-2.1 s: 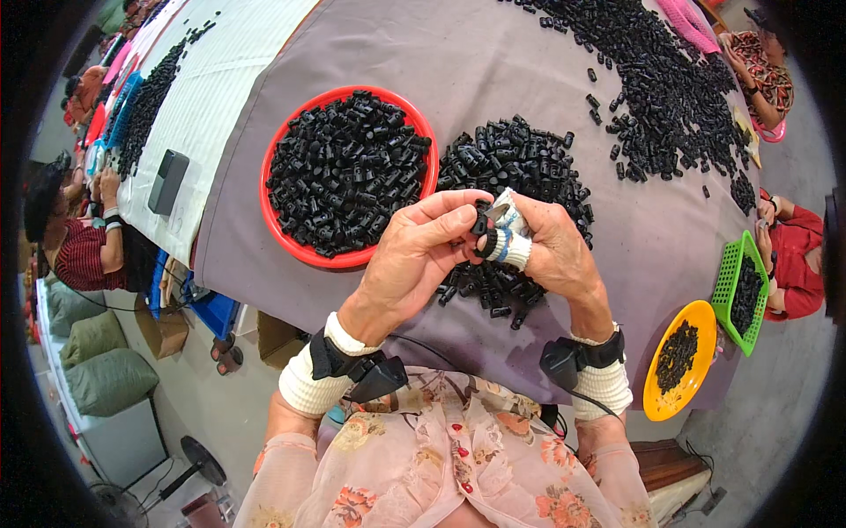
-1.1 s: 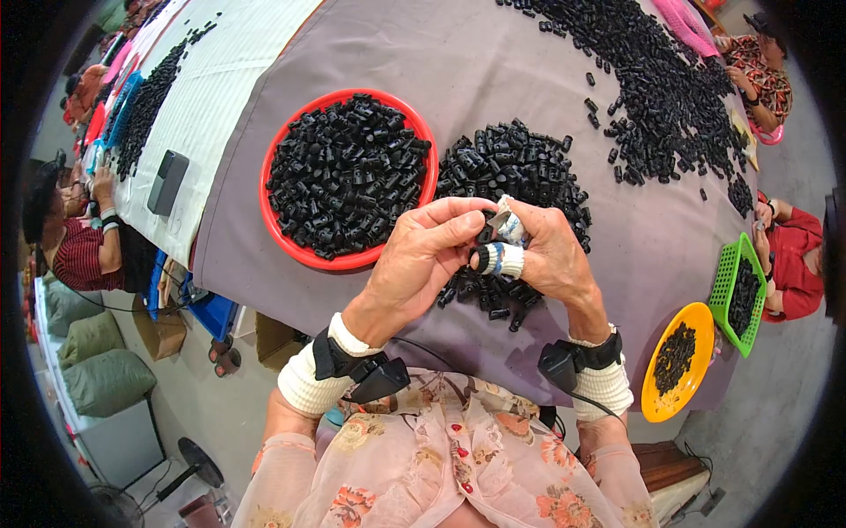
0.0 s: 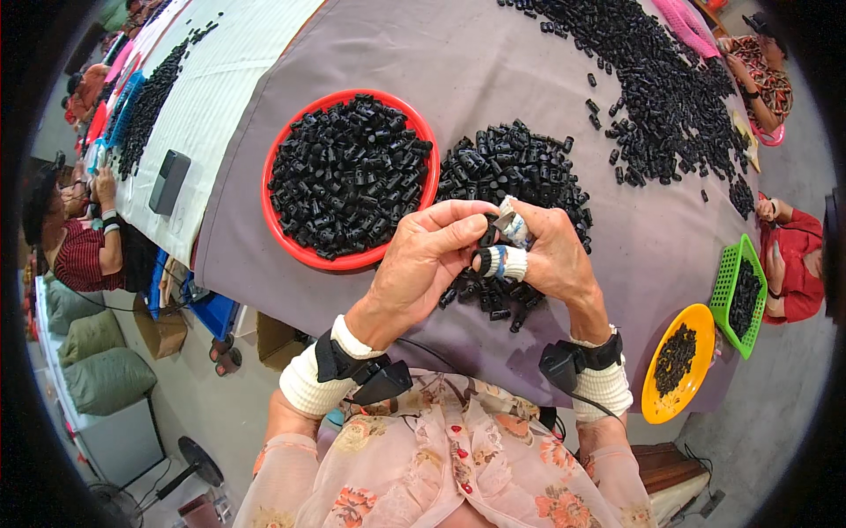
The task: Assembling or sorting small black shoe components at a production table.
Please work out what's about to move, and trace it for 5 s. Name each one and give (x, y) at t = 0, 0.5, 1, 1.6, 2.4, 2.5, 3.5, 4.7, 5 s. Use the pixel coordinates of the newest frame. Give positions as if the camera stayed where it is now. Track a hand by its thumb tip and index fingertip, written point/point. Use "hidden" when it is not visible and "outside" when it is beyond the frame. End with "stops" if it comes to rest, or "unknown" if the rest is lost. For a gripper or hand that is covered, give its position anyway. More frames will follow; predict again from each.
small trimming blade with tape-wrapped handle: (512, 226) (508, 230) (515, 221) (521, 225) (508, 229) (507, 230) (549, 214) (517, 194) (516, 189)
left hand: (475, 216)/(490, 208) (474, 218)/(489, 210) (472, 214)/(489, 204) (476, 227)/(482, 207) (477, 224)/(480, 211) (474, 222)/(477, 210) (454, 250)/(447, 240) (460, 182)/(485, 170) (459, 180)/(487, 166)
right hand: (476, 257)/(501, 236) (474, 258)/(497, 237) (475, 251)/(503, 227) (479, 243)/(504, 205) (473, 250)/(491, 211) (471, 249)/(489, 209) (520, 225)/(531, 217) (479, 229)/(505, 202) (480, 223)/(505, 199)

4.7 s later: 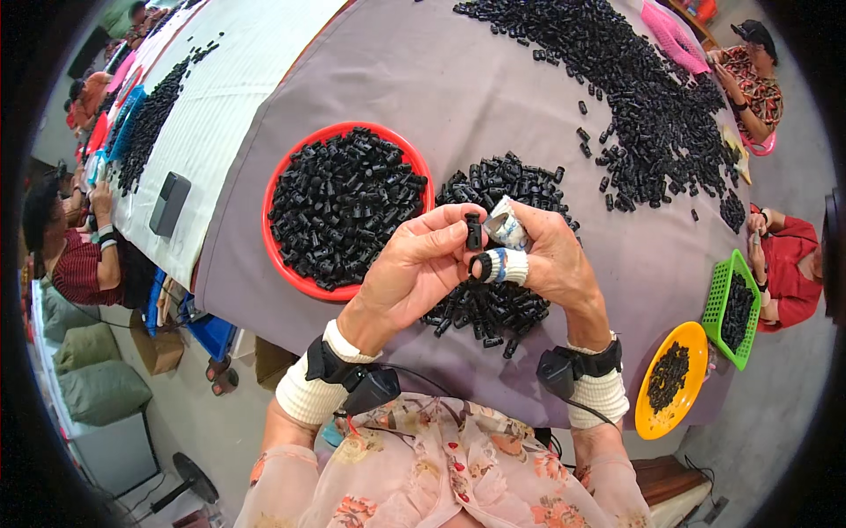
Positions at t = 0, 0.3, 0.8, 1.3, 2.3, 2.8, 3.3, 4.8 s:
small trimming blade with tape-wrapped handle: (508, 230) (507, 225) (520, 225) (513, 230) (518, 227) (502, 234) (495, 235) (495, 242)
small black plastic component: (473, 231) (471, 228) (474, 229) (480, 231) (468, 233) (471, 238) (473, 241) (473, 248)
left hand: (453, 220)/(477, 208) (452, 219)/(478, 204) (456, 220)/(477, 203) (467, 229)/(472, 207) (451, 224)/(470, 211) (453, 227)/(474, 213) (458, 226)/(475, 217) (460, 236)/(474, 226)
right hand: (471, 265)/(496, 237) (472, 258)/(496, 234) (475, 248)/(496, 208) (471, 258)/(488, 211) (476, 253)/(495, 212) (467, 270)/(491, 240) (465, 272)/(491, 243) (463, 284)/(485, 255)

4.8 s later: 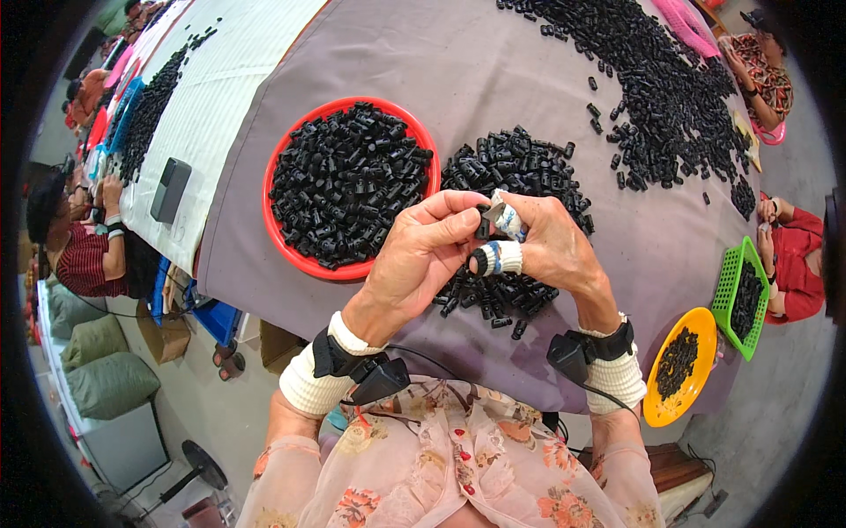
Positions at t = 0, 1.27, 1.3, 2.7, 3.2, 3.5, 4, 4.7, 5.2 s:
small trimming blade with tape-wrapped handle: (505, 218) (510, 210) (510, 209) (558, 210) (557, 219) (558, 221) (536, 223) (526, 227) (527, 227)
small black plastic component: (482, 224) (460, 215) (461, 214) hidden hidden hidden hidden hidden hidden
left hand: (468, 211)/(483, 201) (442, 203)/(456, 188) (443, 205)/(457, 189) (311, 178)/(304, 152) (471, 228)/(469, 217) (482, 223)/(479, 212) (469, 225)/(475, 202) stops
right hand: (472, 262)/(494, 232) (470, 236)/(488, 208) (469, 236)/(485, 205) (523, 228)/(536, 211) (525, 234)/(535, 226) (527, 236)/(535, 226) (493, 245)/(501, 223) (484, 249)/(493, 222) (484, 248)/(495, 223)

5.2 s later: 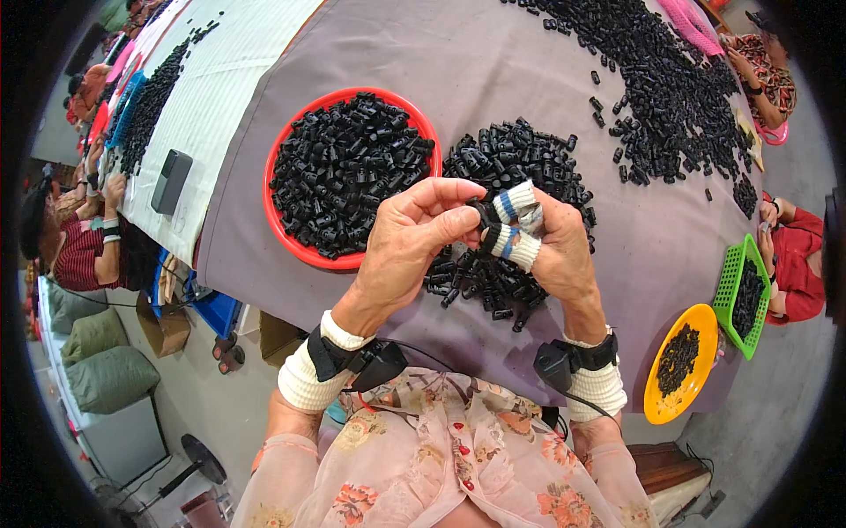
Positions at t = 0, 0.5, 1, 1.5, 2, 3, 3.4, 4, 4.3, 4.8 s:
small trimming blade with tape-wrapped handle: (529, 216) (528, 219) (522, 219) (519, 212) (511, 209) (507, 211) (508, 218) stops
small black plastic component: (481, 214) (478, 210) (479, 210) (481, 207) (484, 214) (485, 222) (489, 222) stops
left hand: (471, 211)/(479, 191) (460, 203)/(473, 192) (461, 195)/(468, 193) (462, 198)/(472, 183) (469, 202)/(487, 189) (474, 201)/(491, 192) (478, 205)/(494, 195) (480, 209)/(498, 200) stops
right hand: (485, 237)/(496, 212) (487, 232)/(496, 207) (483, 232)/(492, 209) (479, 230)/(494, 213) (472, 249)/(499, 216) (474, 241)/(497, 217) (477, 243)/(495, 223) (482, 254)/(505, 228) stops

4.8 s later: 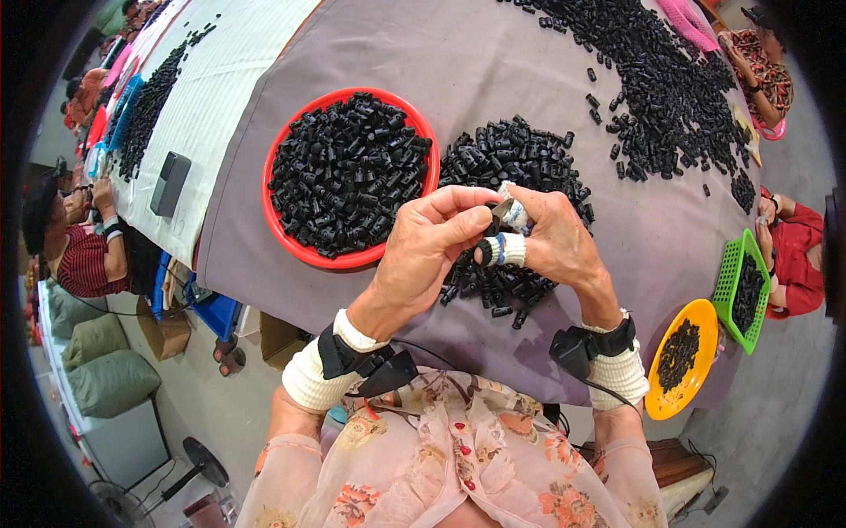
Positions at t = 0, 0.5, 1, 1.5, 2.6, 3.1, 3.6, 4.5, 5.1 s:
small trimming blade with tape-wrapped handle: (512, 211) (516, 205) (511, 204) (509, 202) (508, 207) (503, 209) (505, 211) (547, 206) (537, 210)
small black plastic component: (492, 223) (485, 213) (480, 210) (478, 209) (486, 216) (485, 217) (485, 219) hidden hidden
left hand: (482, 208)/(494, 196) (468, 200)/(490, 190) (480, 208)/(489, 192) (462, 196)/(486, 187) (471, 201)/(489, 191) (470, 203)/(487, 193) (471, 202)/(488, 193) (448, 227)/(455, 214) (460, 191)/(478, 186)
right hand: (477, 246)/(505, 220) (478, 245)/(500, 218) (479, 236)/(502, 214) (478, 231)/(498, 211) (477, 240)/(498, 217) (473, 239)/(495, 217) (472, 244)/(489, 219) (525, 220)/(524, 215) (496, 241)/(513, 220)

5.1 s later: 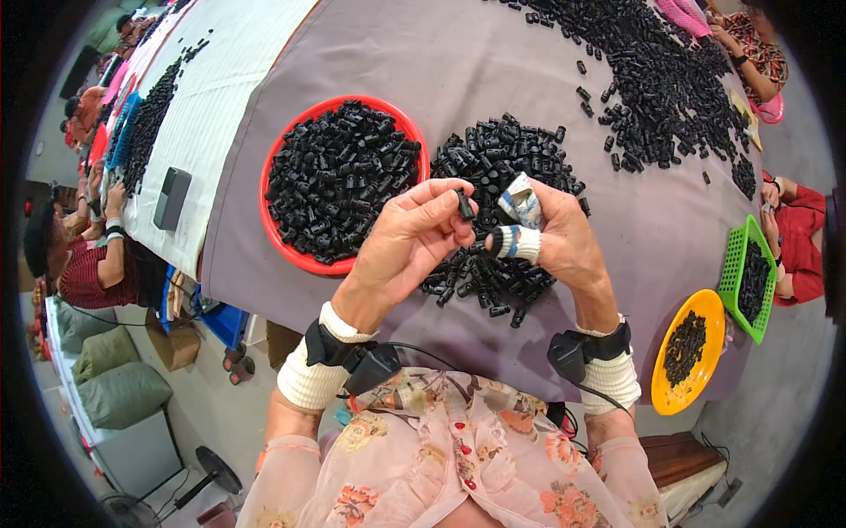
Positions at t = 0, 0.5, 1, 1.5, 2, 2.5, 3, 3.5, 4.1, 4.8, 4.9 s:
small trimming blade with tape-wrapped handle: (525, 207) (511, 200) (513, 201) (502, 201) (492, 204) (488, 208) (485, 210) (487, 212) (501, 203) stops
small black plastic component: (464, 205) (466, 209) (467, 212) (462, 210) (460, 214) (465, 219) (468, 220) (471, 222) (468, 210) stops
left hand: (445, 192)/(464, 186) (453, 206)/(469, 187) (456, 216)/(473, 191) (448, 200)/(470, 183) (445, 206)/(464, 188) (450, 210)/(467, 189) (452, 208)/(468, 192) (458, 211)/(472, 194) (450, 203)/(470, 185) (456, 203)/(467, 191) (452, 197)/(470, 187)
right hand: (485, 241)/(501, 218) (468, 232)/(489, 207) (468, 230)/(491, 207) (464, 231)/(486, 210) (460, 237)/(486, 211) (464, 244)/(485, 218) (461, 244)/(486, 220) (461, 241)/(477, 221) (465, 239)/(484, 214) stops

